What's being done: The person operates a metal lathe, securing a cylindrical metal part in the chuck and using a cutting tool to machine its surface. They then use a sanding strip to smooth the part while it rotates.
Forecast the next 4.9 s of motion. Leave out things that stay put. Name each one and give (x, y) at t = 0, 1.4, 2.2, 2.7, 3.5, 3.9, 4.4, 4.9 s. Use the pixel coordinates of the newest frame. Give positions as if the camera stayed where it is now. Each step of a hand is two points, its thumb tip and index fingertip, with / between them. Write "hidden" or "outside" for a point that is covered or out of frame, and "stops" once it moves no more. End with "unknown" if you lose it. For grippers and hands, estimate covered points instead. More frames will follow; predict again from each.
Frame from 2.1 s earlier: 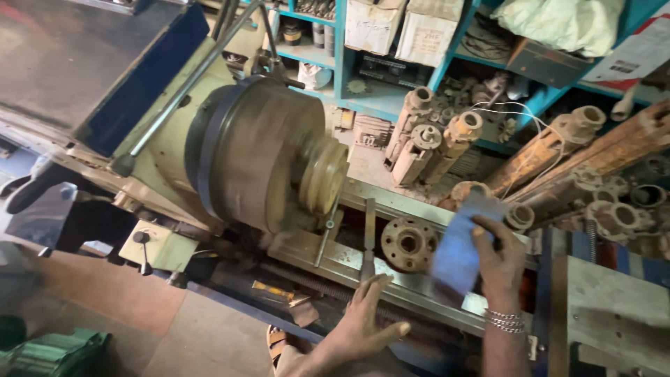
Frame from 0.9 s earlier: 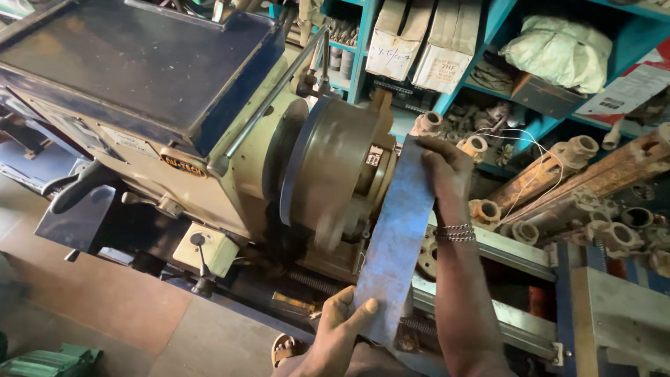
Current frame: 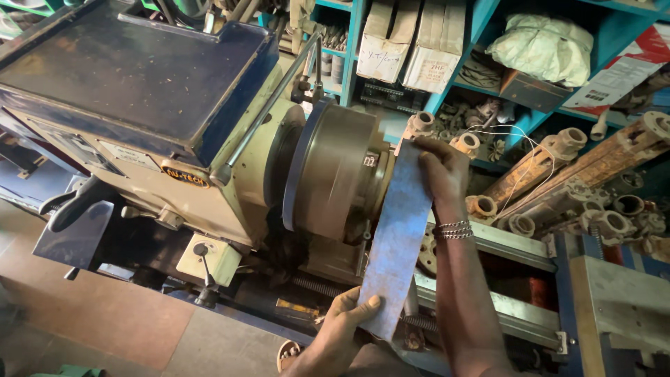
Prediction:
blue sanding strip: (399, 237) (398, 234) (400, 240) (392, 243) (394, 237) (394, 231) (395, 216) (395, 211)
left hand: (377, 298)/(388, 293) (382, 293)/(392, 285) (384, 309)/(386, 300) (378, 309)/(382, 299) (380, 300)/(382, 289) (379, 291)/(381, 283) (378, 268)/(379, 268) (380, 255)/(379, 256)
right hand: (426, 155)/(419, 141) (420, 149)/(413, 134) (429, 154)/(421, 139) (422, 157)/(414, 141) (421, 161)/(414, 147) (419, 160)/(408, 153) (417, 161)/(418, 153) (416, 161)/(418, 153)

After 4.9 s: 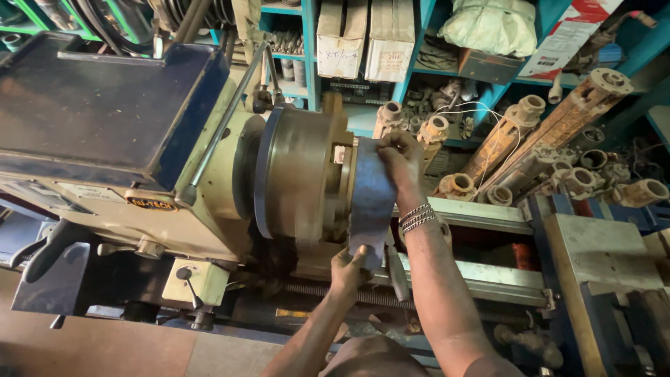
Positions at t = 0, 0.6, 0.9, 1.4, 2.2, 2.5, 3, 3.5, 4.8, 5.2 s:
blue sanding strip: (372, 201) (371, 201) (371, 201) (370, 200) (373, 201) (374, 200) (378, 202) (409, 220) (374, 219) (374, 215)
left hand: (365, 246)/(364, 247) (367, 245)/(367, 247) (366, 244)/(367, 246) (364, 244)/(363, 246) (367, 246)/(366, 248) (367, 245)/(365, 247) (371, 242)/(370, 241) (387, 283)/(383, 282) (360, 272)/(365, 278) (357, 266)/(363, 269)
right hand: (383, 151)/(383, 142) (382, 150)/(383, 143) (382, 150)/(383, 144) (383, 150)/(383, 144) (389, 150)/(388, 145) (388, 149)/(386, 143) (389, 145)/(388, 143) (440, 147)/(438, 139) (385, 142)/(383, 138) (384, 141)/(384, 137)

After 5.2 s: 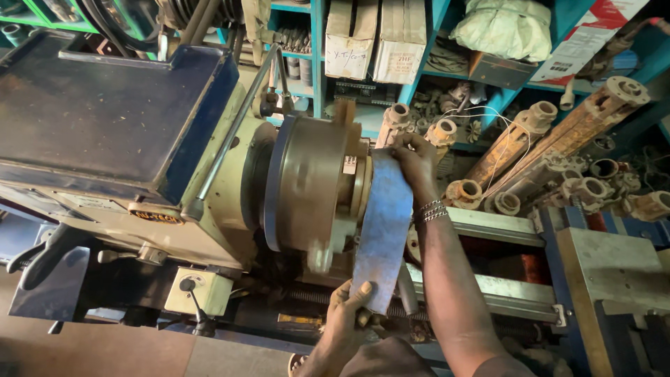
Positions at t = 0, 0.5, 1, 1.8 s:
blue sanding strip: (385, 230) (403, 250) (527, 263) (503, 262)
left hand: (367, 286)/(374, 289) (391, 300)/(393, 301) (237, 323)/(231, 321) (214, 294)/(186, 291)
right hand: (396, 151)/(396, 147) (422, 161)/(423, 165) (542, 218)/(545, 210) (513, 226)/(531, 197)

